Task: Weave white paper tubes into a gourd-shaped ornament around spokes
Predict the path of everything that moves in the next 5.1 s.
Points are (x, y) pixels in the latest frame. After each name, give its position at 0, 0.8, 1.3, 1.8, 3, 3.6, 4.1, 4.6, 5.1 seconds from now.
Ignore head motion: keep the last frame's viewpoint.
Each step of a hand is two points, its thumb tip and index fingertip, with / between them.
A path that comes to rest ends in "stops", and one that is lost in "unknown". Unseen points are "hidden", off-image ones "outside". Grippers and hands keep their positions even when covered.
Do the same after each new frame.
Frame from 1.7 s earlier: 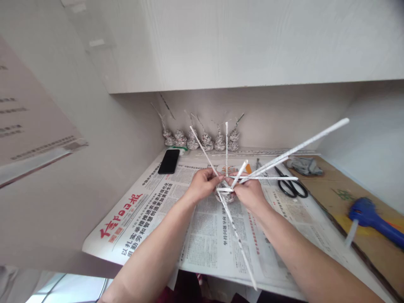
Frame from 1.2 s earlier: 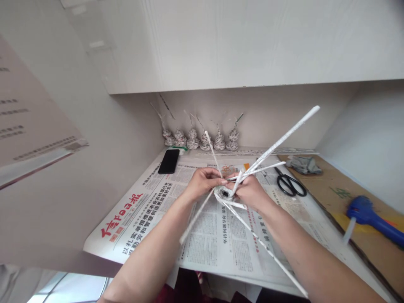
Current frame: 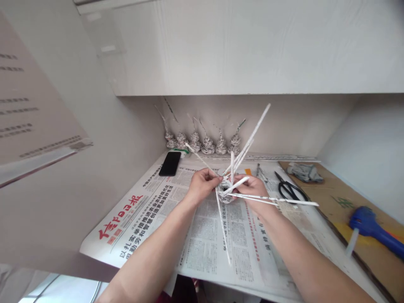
left hand: (225, 178)/(218, 180) (227, 182)/(223, 181) (229, 183)/(226, 182) (227, 182)/(226, 182) (228, 184)/(226, 182) (220, 179)/(219, 179) (228, 181)/(226, 179) (229, 184)/(226, 182) (227, 178)/(224, 182)
right hand: (229, 180)/(230, 182) (229, 181)/(229, 179) (229, 178)/(231, 179) (230, 177)/(232, 180) (226, 183)/(228, 181) (223, 186)/(223, 176) (229, 182)/(228, 179) (229, 182)/(232, 180) (228, 183)/(230, 183)

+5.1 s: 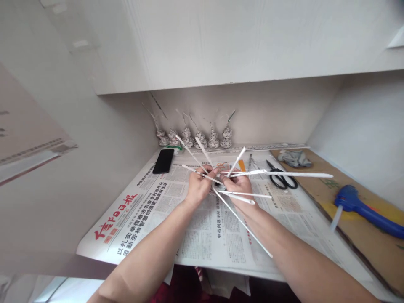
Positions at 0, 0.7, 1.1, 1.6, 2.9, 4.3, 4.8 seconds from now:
woven paper gourd with long spokes: (218, 185) (217, 184) (217, 185) (214, 183) (217, 184) (222, 190) (214, 195)
left hand: (218, 170)/(216, 174) (214, 171)/(213, 172) (218, 174)/(216, 173) (212, 170)/(212, 170) (218, 171)/(216, 171) (218, 181)/(219, 181) (209, 183)/(209, 181)
right hand: (219, 174)/(221, 174) (218, 173)/(219, 172) (218, 175)/(220, 172) (220, 173)/(219, 174) (222, 171)/(223, 176) (227, 167)/(222, 169) (216, 180)/(214, 178)

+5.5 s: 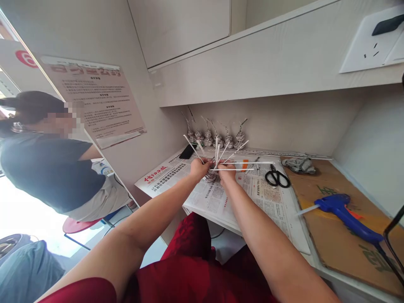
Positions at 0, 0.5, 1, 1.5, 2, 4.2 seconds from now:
woven paper gourd with long spokes: (211, 173) (213, 172) (220, 173) (219, 175) (207, 183) (208, 170)
left hand: (212, 162)/(211, 164) (213, 161)/(212, 163) (222, 162)/(221, 163) (213, 170)/(219, 164) (204, 173)/(207, 172) (204, 161)/(206, 162)
right hand: (215, 163)/(217, 162) (217, 162)/(218, 161) (225, 161)/(226, 162) (224, 165)/(226, 166) (211, 172)/(214, 172) (212, 157)/(217, 157)

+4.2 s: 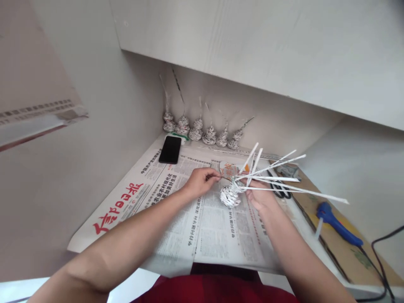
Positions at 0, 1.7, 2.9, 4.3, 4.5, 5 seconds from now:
woven paper gourd with long spokes: (230, 194) (244, 197) (242, 196) (243, 191) stops
left hand: (220, 179)/(222, 179) (248, 184)/(242, 180) (241, 184)/(237, 180) (238, 181)/(241, 182) (242, 180)/(243, 179) (247, 181)/(243, 180)
right hand: (238, 177)/(241, 174) (245, 186)/(249, 186) (254, 180)/(248, 174) (248, 182)/(245, 181) (249, 181)/(246, 180) (251, 179)/(249, 182)

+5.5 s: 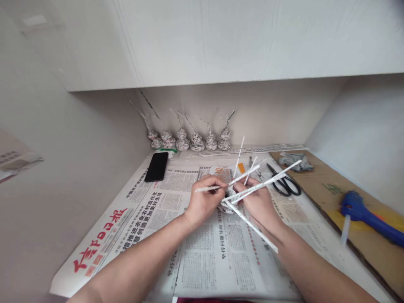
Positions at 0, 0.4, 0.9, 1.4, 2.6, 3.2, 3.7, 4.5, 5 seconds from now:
left hand: (223, 188)/(226, 188) (219, 188)/(226, 188) (218, 189)/(226, 190) (225, 189)/(227, 182) (225, 188)/(225, 180) (227, 186)/(224, 181) (224, 184)/(223, 176) (226, 192)/(227, 190) (227, 189)/(222, 190)
right hand: (233, 181)/(234, 185) (230, 187)/(230, 184) (228, 187)/(232, 185) (231, 188)/(231, 187) (230, 190)/(232, 189) (228, 191)/(232, 193) (223, 192)/(227, 192) (224, 193)/(226, 194) (227, 191)/(232, 194)

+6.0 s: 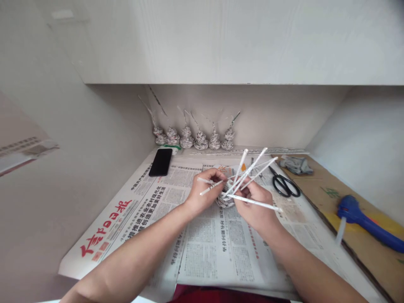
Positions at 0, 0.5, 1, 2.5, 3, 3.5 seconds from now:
left hand: (224, 182)/(226, 181) (228, 184)/(228, 183) (229, 189)/(229, 185) (225, 184)/(228, 186) stops

